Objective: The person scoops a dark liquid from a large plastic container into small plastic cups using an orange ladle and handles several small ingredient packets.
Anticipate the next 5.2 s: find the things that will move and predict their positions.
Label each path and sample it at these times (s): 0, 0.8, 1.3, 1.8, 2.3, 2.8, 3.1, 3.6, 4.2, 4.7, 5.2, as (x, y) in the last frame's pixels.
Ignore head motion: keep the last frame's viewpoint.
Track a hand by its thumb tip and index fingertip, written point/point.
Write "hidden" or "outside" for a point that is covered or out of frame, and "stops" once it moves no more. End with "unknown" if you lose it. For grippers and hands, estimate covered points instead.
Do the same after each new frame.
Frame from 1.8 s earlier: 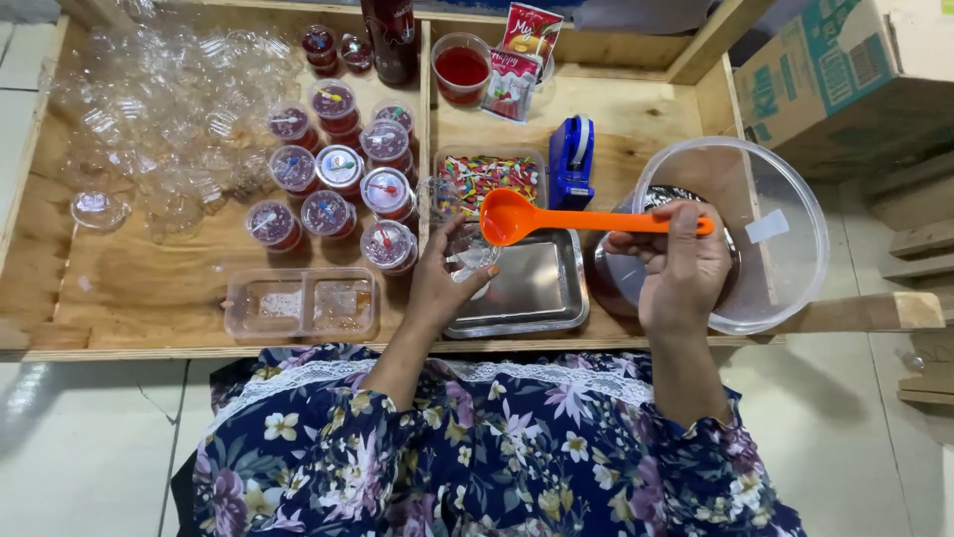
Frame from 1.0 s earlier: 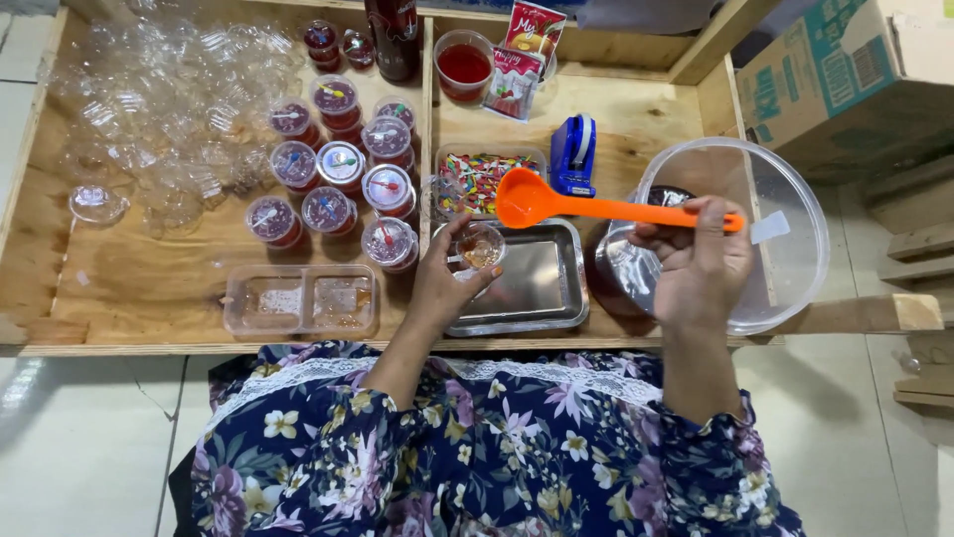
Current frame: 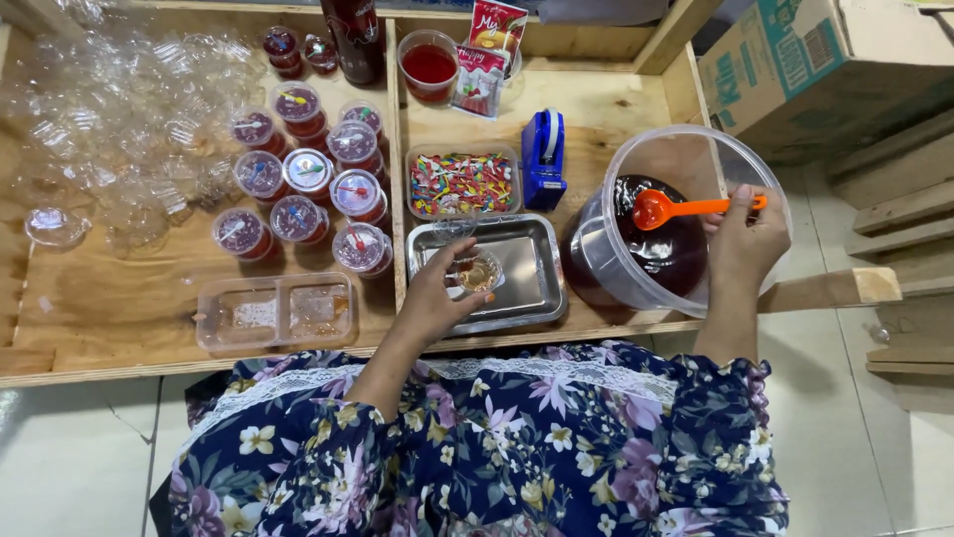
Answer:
orange plastic ladle: (695, 207) (656, 193) (518, 223) (542, 213) (733, 184) (689, 207) (721, 209) (655, 196) (508, 231) (564, 210) (728, 193)
small clear plastic cup with hinged lid: (474, 274) (455, 255) (447, 254) (448, 249) (463, 268) (469, 274) (462, 269) (451, 257) (449, 256) (449, 259) (461, 265)
left hand: (487, 303)/(474, 241) (475, 281)/(447, 218) (471, 272)/(435, 220) (472, 273)/(438, 216) (478, 295)/(463, 235) (481, 303)/(470, 242) (477, 295)/(462, 237) (470, 283)/(441, 223) (472, 278)/(435, 227) (474, 280)/(439, 223) (477, 293)/(457, 234)
right hand: (745, 187)/(737, 193) (793, 193)/(759, 197) (608, 220)/(582, 230) (650, 204)/(623, 214) (847, 202)/(821, 197) (743, 190)/(735, 194) (825, 199)/(796, 202) (794, 197)/(760, 202) (591, 234)/(566, 240) (684, 195)/(655, 207) (848, 205)/(816, 204)

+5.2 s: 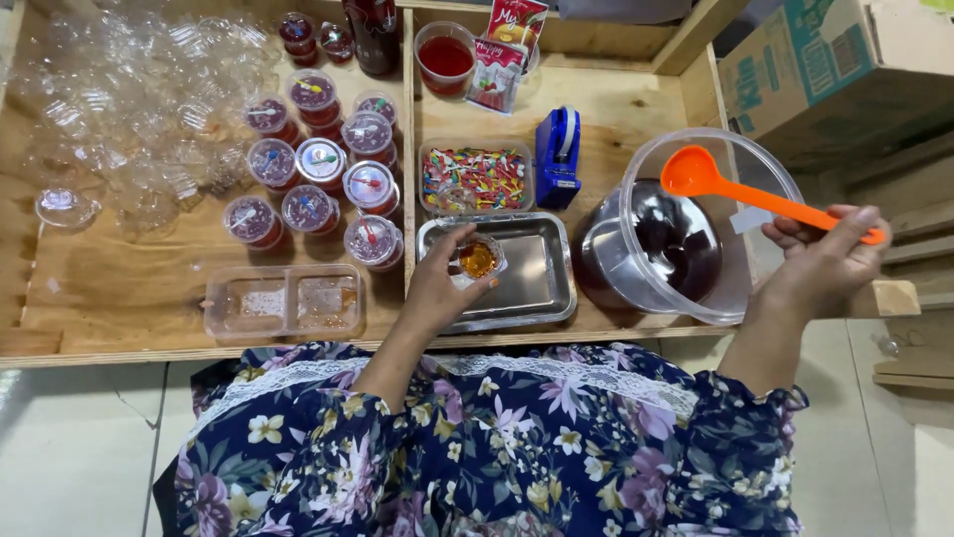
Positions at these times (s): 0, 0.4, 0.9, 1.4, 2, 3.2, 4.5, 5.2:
orange plastic ladle: (753, 195) (702, 208) (769, 200) (596, 214) (558, 224) (709, 209) (539, 223) (734, 178)
left hand: (492, 287)/(474, 227) (494, 291)/(481, 231) (489, 282)/(465, 222) (485, 273)/(453, 215) (488, 274)/(455, 219) (494, 287)/(475, 228) (486, 270)/(453, 216) (484, 277)/(456, 216)
right hand: (879, 213)/(843, 210) (764, 191)/(751, 198) (910, 223)/(871, 217) (733, 204)/(689, 215) (667, 214)/(639, 220) (774, 195)/(759, 200) (633, 230)/(600, 238) (871, 218)/(835, 213)

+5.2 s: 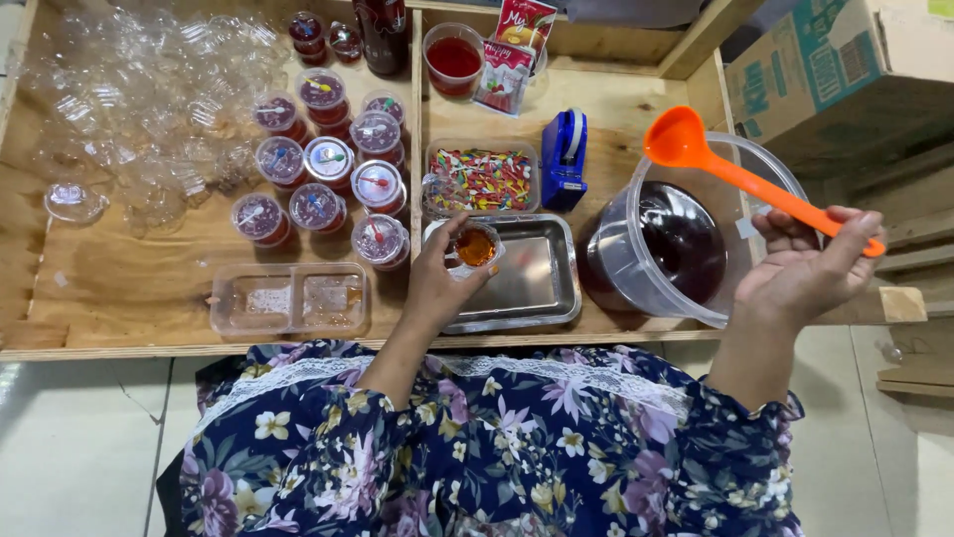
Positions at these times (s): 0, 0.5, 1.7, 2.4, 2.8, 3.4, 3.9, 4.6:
orange plastic ladle: (742, 179) (716, 211) (614, 211) (531, 237) (601, 205) (738, 221) (773, 218) (569, 234)
right hand: (879, 220)/(843, 214) (778, 197)/(768, 204) (741, 201)/(705, 212) (591, 274)/(572, 262) (726, 206)/(694, 213) (810, 210)/(791, 213) (890, 231)/(854, 229) (673, 231)/(639, 239)

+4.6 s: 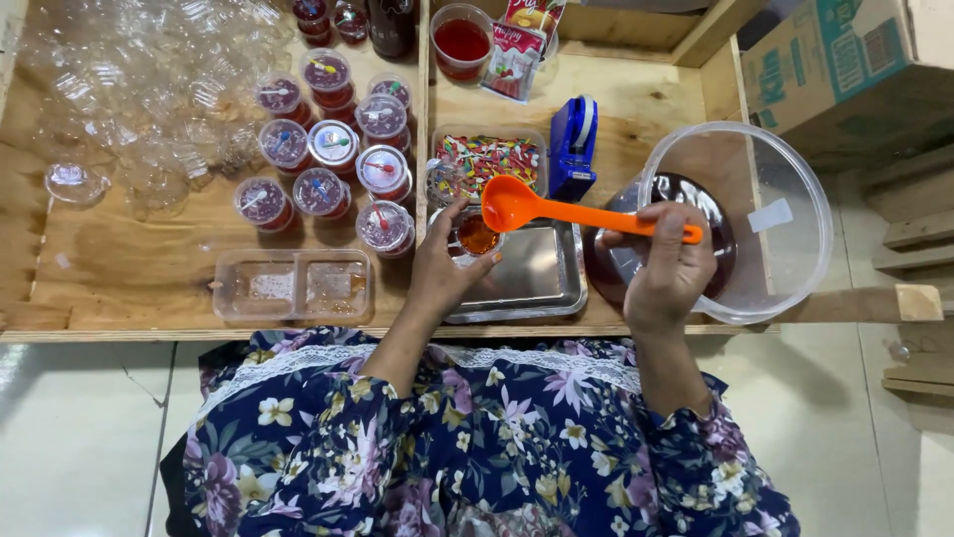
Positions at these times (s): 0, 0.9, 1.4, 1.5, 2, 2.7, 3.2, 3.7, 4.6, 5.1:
orange plastic ladle: (575, 213) (523, 244) (522, 270) stops
small clear plastic cup with hinged lid: (477, 233) (477, 235) (482, 239) (479, 243) (473, 253) (469, 261) stops
left hand: (498, 257)/(466, 198) (496, 256)/(464, 217) (500, 264)/(471, 227) (496, 266)/(469, 229) (484, 274)/(466, 244) (444, 263)/(441, 217) (444, 259)/(456, 250) (453, 271)/(456, 252) (458, 274)/(452, 258) (460, 275)/(452, 257)
right hand: (683, 212)/(647, 221) (560, 248)/(558, 241) (516, 224)/(512, 218) (500, 231)/(495, 222) (491, 253)/(488, 243) (481, 267)/(482, 256) (495, 237)/(485, 256) (491, 261)/(489, 259) (489, 257)/(489, 257) (487, 253)/(486, 253)

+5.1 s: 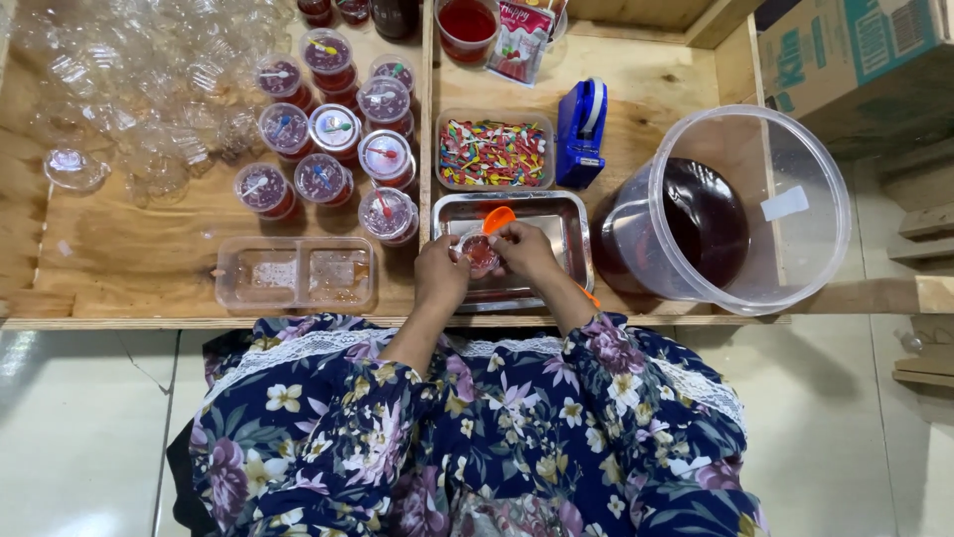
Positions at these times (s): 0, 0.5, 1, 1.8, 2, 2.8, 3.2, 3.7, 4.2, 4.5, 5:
small clear plastic cup with hinged lid: (477, 254) (477, 255) (478, 256) (480, 252) (499, 252) (500, 275) stops
left hand: (466, 262)/(457, 244) (468, 263)/(461, 243) (470, 264)/(463, 246) (471, 261)/(468, 242) (489, 263)/(483, 244) (488, 285)/(486, 268) (479, 279)/(478, 264) stops
right hand: (493, 240)/(492, 240) (493, 240)/(496, 241) (494, 242)/(496, 243) (498, 262)/(502, 240) (516, 261)/(517, 238) (510, 288)/(509, 269) (507, 284)/(507, 267) (505, 262)/(506, 258) (503, 264)/(505, 264) stops

